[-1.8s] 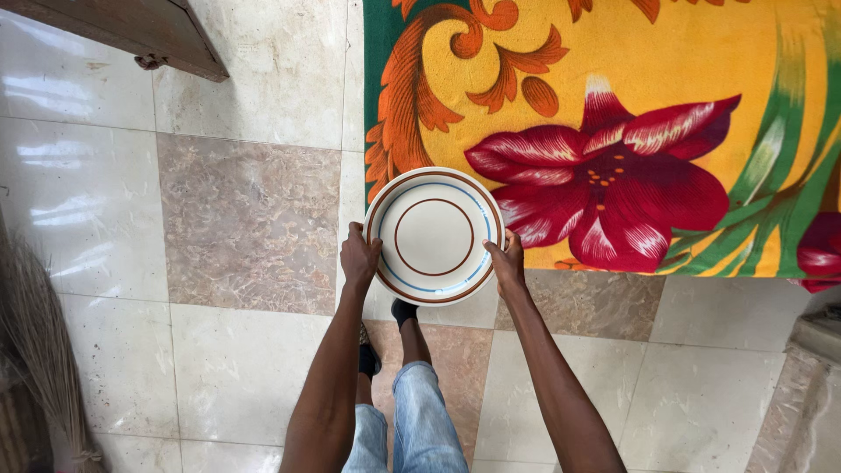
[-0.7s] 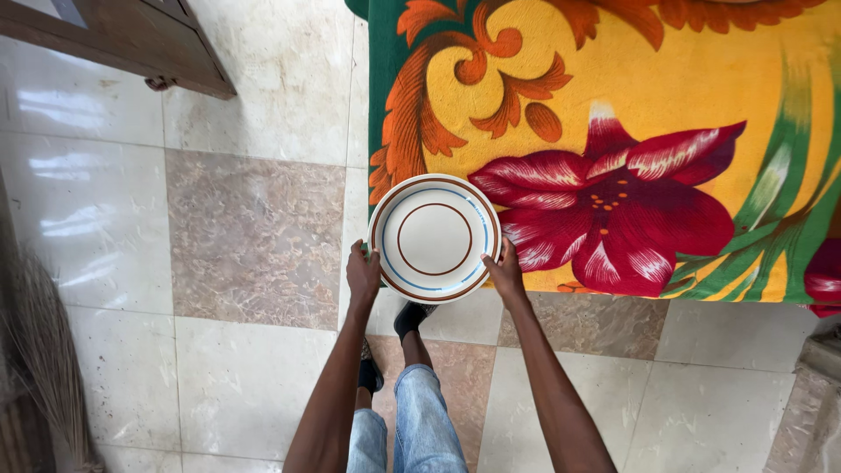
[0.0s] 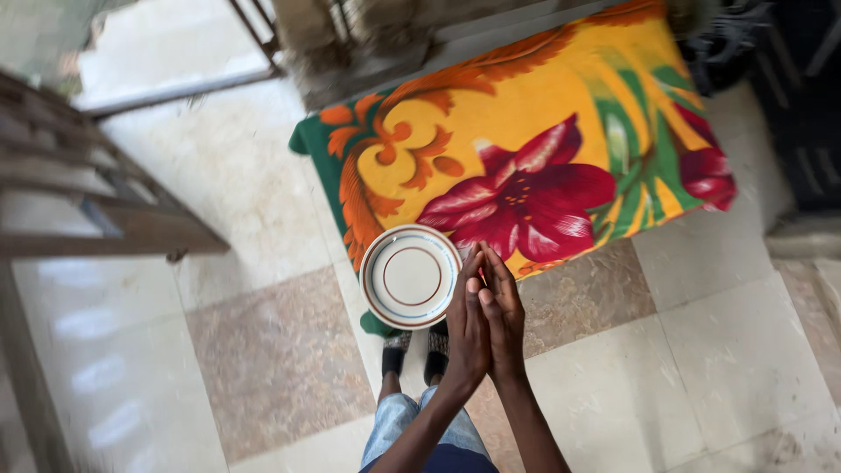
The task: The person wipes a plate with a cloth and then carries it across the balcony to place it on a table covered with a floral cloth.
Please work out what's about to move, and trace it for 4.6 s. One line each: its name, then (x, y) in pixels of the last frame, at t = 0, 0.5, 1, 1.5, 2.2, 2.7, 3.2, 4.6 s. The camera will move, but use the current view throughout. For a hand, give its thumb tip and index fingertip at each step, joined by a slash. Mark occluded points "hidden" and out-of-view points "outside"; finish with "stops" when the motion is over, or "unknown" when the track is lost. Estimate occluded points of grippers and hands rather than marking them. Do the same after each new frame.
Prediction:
left hand: (471, 283)/(480, 253) (652, 471)/(695, 409) outside unknown
right hand: (482, 289)/(489, 249) outside/(754, 417) outside unknown

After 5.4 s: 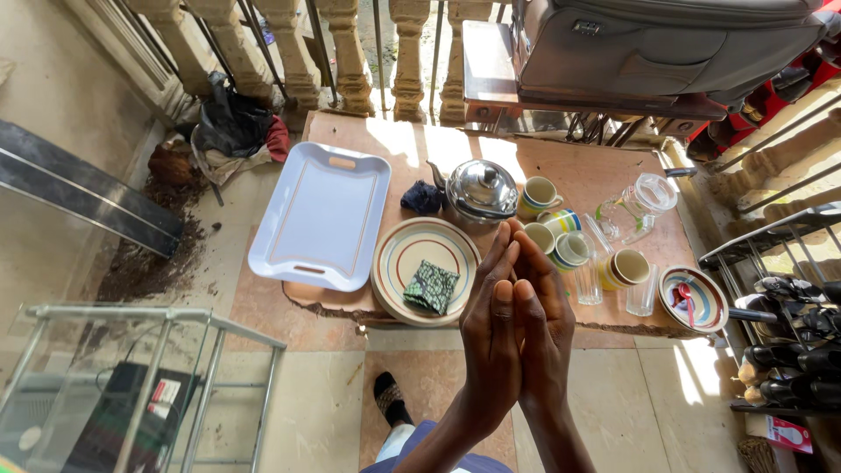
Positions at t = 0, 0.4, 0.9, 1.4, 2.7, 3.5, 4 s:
green patterned cloth: (430, 286) (430, 286) (430, 286) (435, 281) (419, 283) (439, 239) (441, 287)
left hand: (500, 286)/(514, 242) (439, 202)/(459, 179) (433, 222)/(447, 213) (402, 272)/(387, 259) (391, 257)/(373, 258) (395, 261)/(382, 256) (394, 268)/(388, 264)
right hand: (528, 285)/(522, 235) (464, 207)/(471, 178) (446, 226)/(449, 211) (409, 291)/(431, 269) (396, 318)/(387, 288) (432, 256)/(422, 231) (430, 309)/(424, 279)

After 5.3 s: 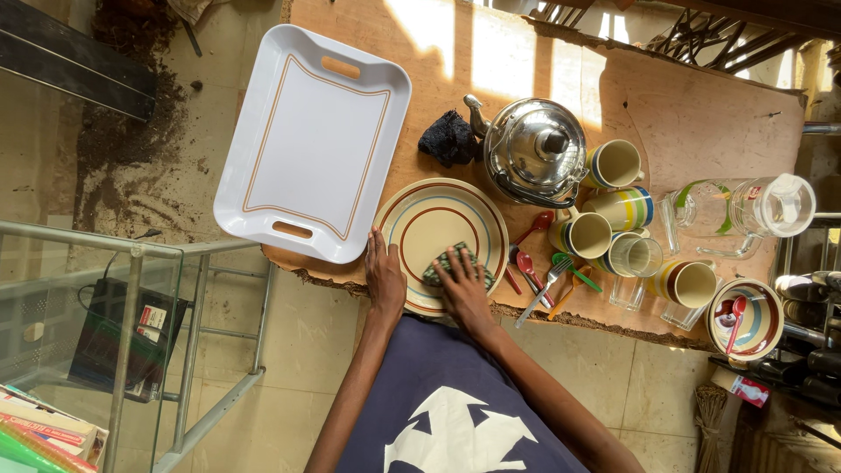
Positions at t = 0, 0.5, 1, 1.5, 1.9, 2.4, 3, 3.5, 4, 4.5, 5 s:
cream plate with brown and blue rings: (440, 244) (440, 244) (440, 246) (440, 246) (439, 246) (439, 247) (439, 247) (440, 247) (458, 266) (452, 253) (406, 224)
green patterned cloth: (457, 269) (425, 228) (464, 193) (479, 280) (406, 251) (482, 225) (493, 289) (496, 291) (518, 317) (486, 282) (403, 232)
left hand: (390, 256)/(392, 247) (387, 270)/(388, 231) (391, 263)/(385, 233) (383, 254)/(377, 229) (370, 274)/(355, 253) (451, 308)/(446, 268) (440, 312)/(452, 289) (445, 313)/(454, 293) (463, 340)/(472, 320) (474, 323)/(464, 293) (420, 278)/(410, 253)
right hand: (439, 289)/(433, 260) (410, 256)/(395, 231) (455, 217)/(438, 187) (461, 305)/(454, 278) (391, 285)/(369, 267) (476, 248)/(458, 219) (483, 291)/(510, 268) (488, 288)/(502, 279) (512, 307)/(520, 294) (469, 279)/(496, 248) (422, 252)/(412, 203)

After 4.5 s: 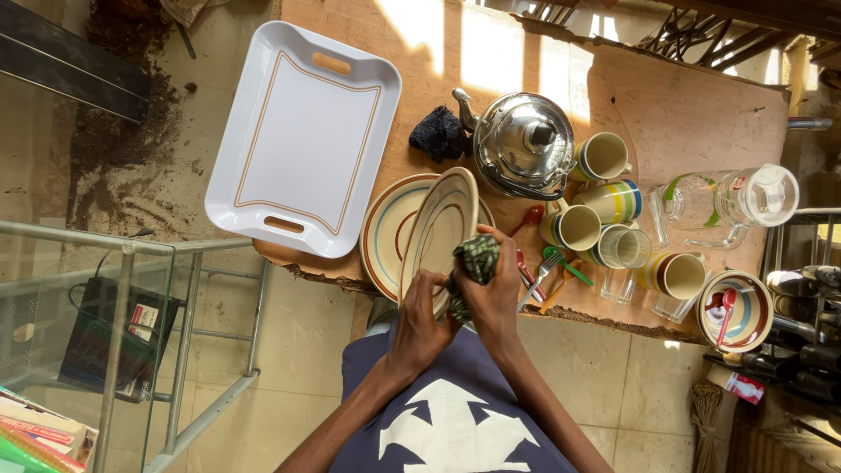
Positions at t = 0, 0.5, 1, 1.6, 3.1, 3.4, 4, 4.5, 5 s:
cream plate with brown and blue rings: (440, 239) (394, 213) (398, 225) (402, 218) (396, 213) (389, 209) (386, 214) (391, 207) (395, 208)
green patterned cloth: (473, 267) (392, 215) (427, 194) (432, 308) (416, 268) (396, 225) (423, 217) (412, 270) (417, 249)
left hand: (462, 308)/(452, 278) (409, 265)/(399, 241) (408, 269)/(396, 239) (410, 255)/(394, 219) (386, 199)/(372, 162) (373, 197)/(357, 161) (367, 200)/(348, 169) (375, 201)/(369, 180) (394, 243)/(384, 214)
right hand: (457, 264)/(482, 233) (409, 237)/(398, 187) (426, 188)/(420, 169) (430, 307)/(414, 310) (411, 274)/(413, 238) (401, 246)/(393, 207) (425, 223)/(428, 201) (401, 262)/(406, 241) (441, 233)/(440, 219)

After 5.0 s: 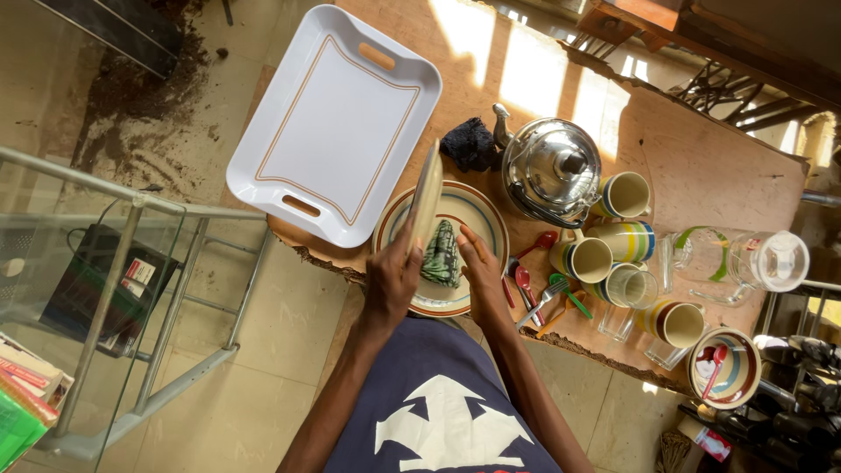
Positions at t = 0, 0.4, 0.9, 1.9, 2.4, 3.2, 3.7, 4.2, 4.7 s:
cream plate with brown and blue rings: (424, 208) (423, 250) (365, 293) (148, 472) outside outside outside outside outside
left hand: (418, 241)/(412, 211) (459, 319)/(460, 273) (264, 303)/(285, 283) outside outside outside outside outside outside
right hand: (463, 240)/(461, 226) (470, 242)/(464, 252) (466, 254)/(447, 249) (201, 393)/(196, 370) (41, 383)/(21, 350) outside outside outside outside

